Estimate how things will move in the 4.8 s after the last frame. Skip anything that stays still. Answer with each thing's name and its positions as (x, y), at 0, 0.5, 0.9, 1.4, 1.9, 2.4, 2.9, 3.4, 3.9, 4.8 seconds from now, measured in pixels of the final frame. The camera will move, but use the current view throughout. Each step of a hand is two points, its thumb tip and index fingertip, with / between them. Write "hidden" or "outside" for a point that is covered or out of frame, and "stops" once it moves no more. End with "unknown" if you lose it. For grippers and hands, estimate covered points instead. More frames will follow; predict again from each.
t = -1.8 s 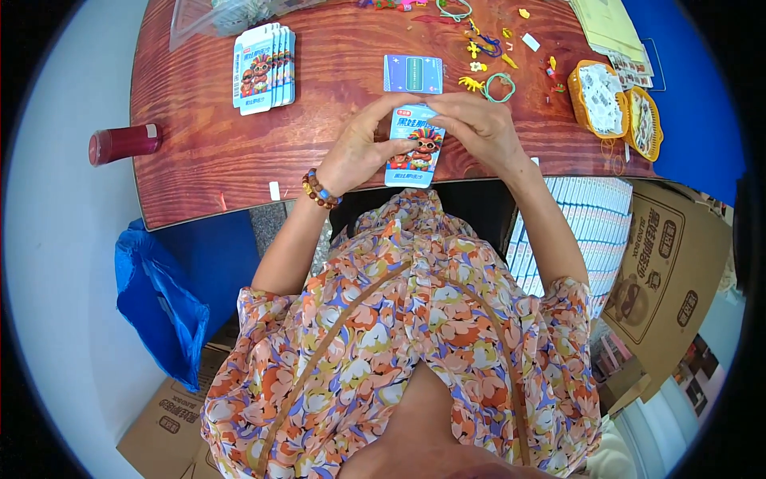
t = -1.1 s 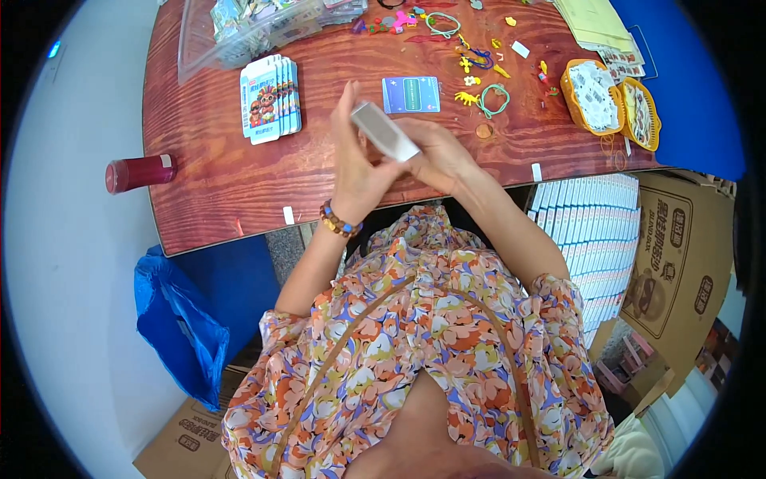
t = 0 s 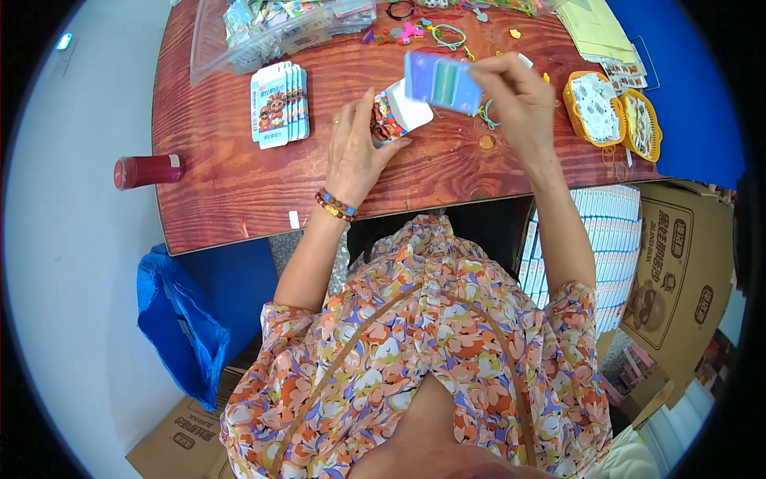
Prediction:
blue cartoon-printed box: (395, 115) (402, 123) (396, 114) (412, 118) (411, 117) (405, 110) (422, 127) (427, 124) (433, 114) (458, 126)
purple and green card: (443, 83) (421, 111) hidden hidden hidden hidden hidden hidden hidden hidden
yellow spiky toy: (469, 109) (469, 109) (469, 109) (469, 109) (468, 109) (467, 108) (435, 113) hidden hidden hidden
left hand: (401, 143)/(369, 90) (407, 148)/(383, 95) (401, 140)/(374, 94) (412, 145)/(391, 96) (416, 144)/(394, 95) (414, 138)/(380, 93) (433, 155)/(410, 102) (440, 155)/(419, 99) (440, 145)/(418, 96) (460, 159)/(443, 106)
right hand: (476, 74)/(474, 72) (422, 97)/(426, 89) (436, 123)/(434, 108) (493, 101)/(491, 102) (427, 102)/(418, 92) (469, 116)/(477, 102) (448, 119)/(442, 100) (455, 111)/(437, 90) (575, 84)/(575, 78) (590, 122)/(593, 119)

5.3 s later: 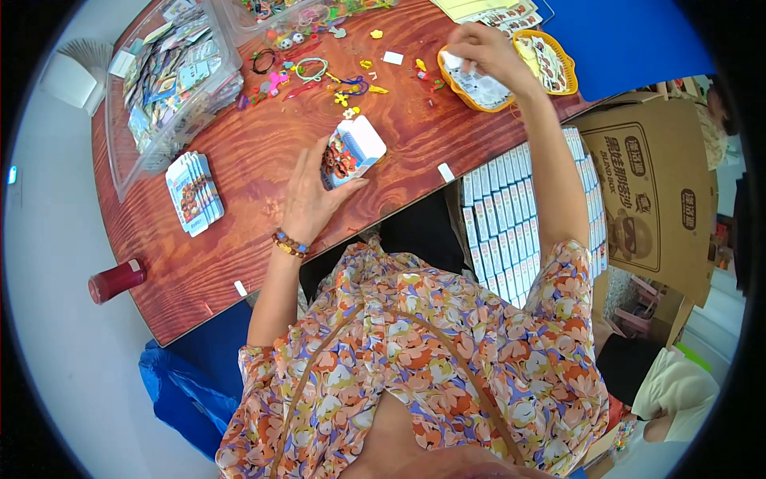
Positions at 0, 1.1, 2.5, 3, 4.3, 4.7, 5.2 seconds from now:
blue cartoon-printed box: (348, 153) (336, 141) (343, 143) (316, 150) (334, 174) (341, 183) (347, 187)
left hand: (362, 183)/(327, 138) (356, 167)/(315, 128) (356, 170)/(314, 131) (339, 166)/(291, 132) (324, 178)/(312, 150) (332, 183)/(316, 154) (338, 186)/(312, 158)
right hand: (448, 49)/(449, 50) (350, 130)/(350, 127) (440, 61)/(431, 56) (319, 121)/(313, 112) (345, 145)/(336, 132) (347, 141)/(335, 137) (360, 158)/(345, 152)

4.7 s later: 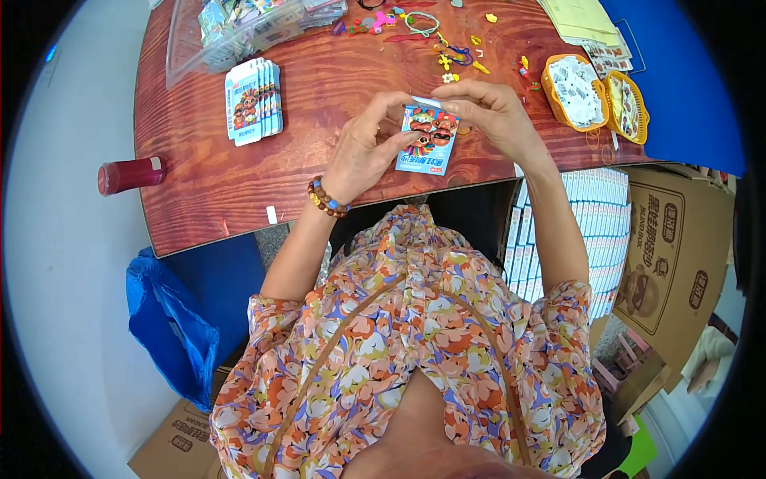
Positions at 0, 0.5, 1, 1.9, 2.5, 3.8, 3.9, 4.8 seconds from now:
blue cartoon-printed box: (427, 139) (429, 146) (435, 150) (623, 304) (605, 300) hidden hidden hidden
blue cartoon-printed box: (243, 103) (243, 103) (243, 103) (243, 103) (243, 103) (247, 100) (246, 93) (343, 101)
left hand: (416, 136)/(411, 102) (420, 141)/(404, 105) (425, 144)/(427, 111) (489, 192)/(509, 150) (480, 183)/(503, 155) (269, 109)/(224, 99) (269, 111)/(216, 97) (362, 129)/(319, 98)
right hand: (450, 101)/(435, 93) (453, 123)/(438, 111) (457, 138)/(449, 114) (616, 302)/(619, 299) (601, 312)/(608, 310) (485, 161)/(477, 145) (439, 145)/(428, 129) (366, 108)/(365, 83)

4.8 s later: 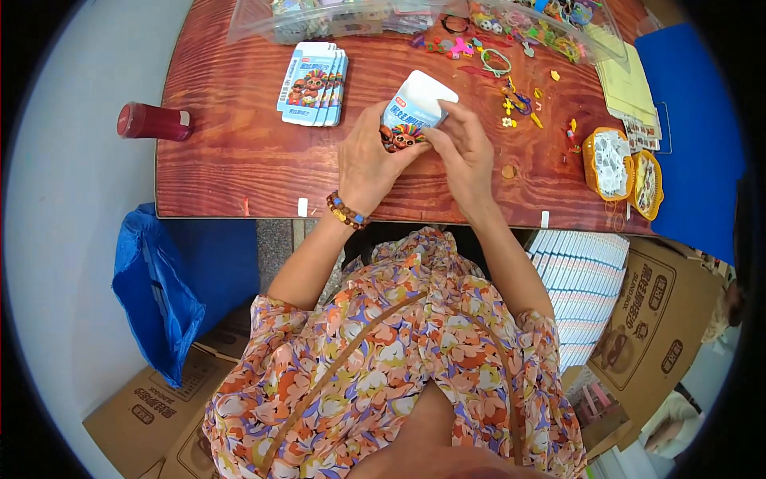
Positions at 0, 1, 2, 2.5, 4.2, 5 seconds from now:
blue cartoon-printed box: (413, 115) (428, 153) (432, 168) (436, 177) (431, 197) (428, 196)
left hand: (422, 147)/(390, 105) (419, 156)/(415, 117) (429, 170)/(413, 119) (435, 176)/(434, 128) (430, 184)/(438, 142) (427, 181)/(433, 145)
right hand: (434, 129)/(438, 105) (463, 106)/(451, 100) (457, 141)/(446, 129) (458, 156)/(448, 138) (452, 179)/(445, 160) (457, 183)/(455, 158)

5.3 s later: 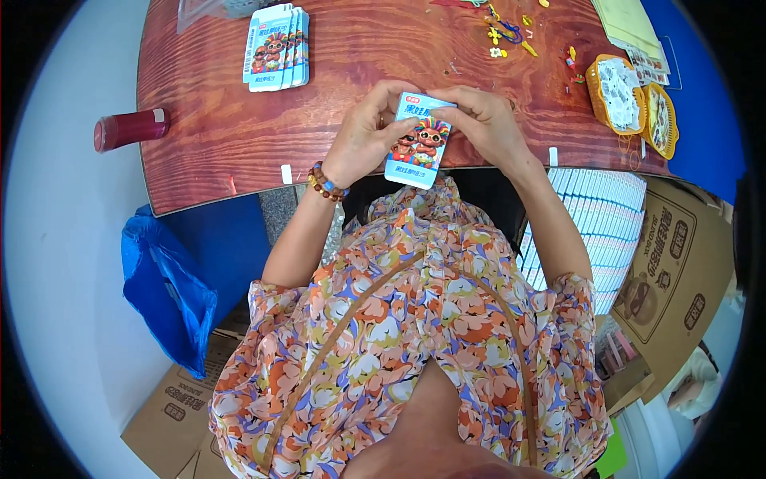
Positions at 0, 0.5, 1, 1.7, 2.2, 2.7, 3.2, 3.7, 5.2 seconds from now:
blue cartoon-printed box: (420, 140) (396, 75) (315, 87) (303, 95) (347, 82) (410, 67) (438, 64) (405, 64) (409, 43)
orange-bordered white card: hidden hidden hidden outside (412, 10) (460, 55) (457, 52) (413, 49) (418, 33)
pale yellow card: hidden hidden hidden outside (429, 33) (430, 21) stops
light blue card: hidden hidden hidden outside (412, 49) (395, 25) stops
left hand: (415, 122)/(415, 94) (418, 111)/(356, 44) (343, 115)/(284, 77) (329, 120)/(276, 86) (366, 111)/(319, 66) (416, 100)/(388, 42) (433, 100)/(414, 36) (414, 97)/(379, 43) (416, 78)/(378, 26)
right hand: (441, 111)/(431, 97) (402, 79)/(379, 75) outside outside (440, 6)/(441, 2) (495, 52)/(495, 55) (479, 70)/(471, 51) outside (438, 19)/(424, 15)

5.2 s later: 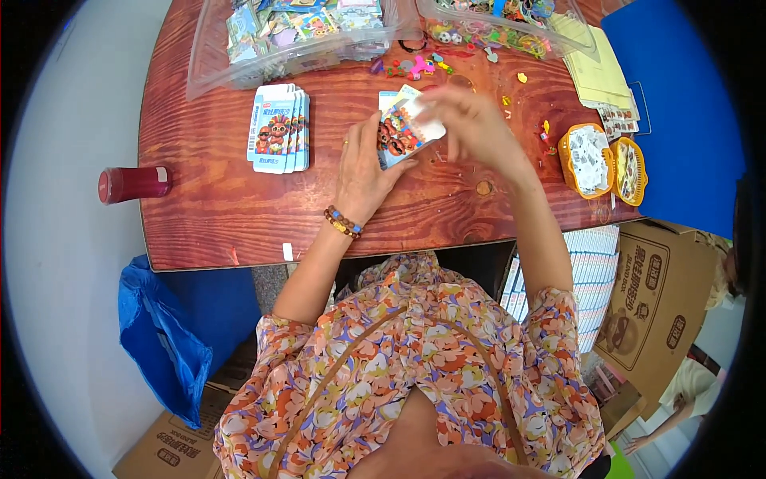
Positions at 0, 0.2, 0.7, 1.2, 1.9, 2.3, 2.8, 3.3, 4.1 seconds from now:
blue cartoon-printed box: (405, 131) (390, 139) (387, 136) (428, 146) (473, 165) (475, 167) (484, 171) (518, 174) (520, 174)
orange-bordered white card: (413, 121) (397, 127) (395, 125) (432, 137) (484, 158) (486, 160) (494, 163) (526, 170) (529, 169)
pink plastic toy: (423, 66) (423, 66) (429, 66) (446, 142) hidden hidden hidden hidden hidden
left hand: (409, 163)/(378, 114) (400, 170)/(368, 122) (398, 167)/(364, 119) (432, 179)/(409, 122) (467, 197)/(462, 138) (468, 198)/(466, 140) (476, 204)/(477, 143) (503, 203)/(509, 145) (510, 204)/(514, 148)
right hand: (432, 111)/(419, 104) (442, 63)/(440, 56) (437, 69)/(440, 60) (459, 137)/(456, 127) (578, 148)/(580, 151) (591, 149)/(589, 146) (596, 153)/(595, 154) (600, 157)/(595, 152) (628, 164)/(631, 162)

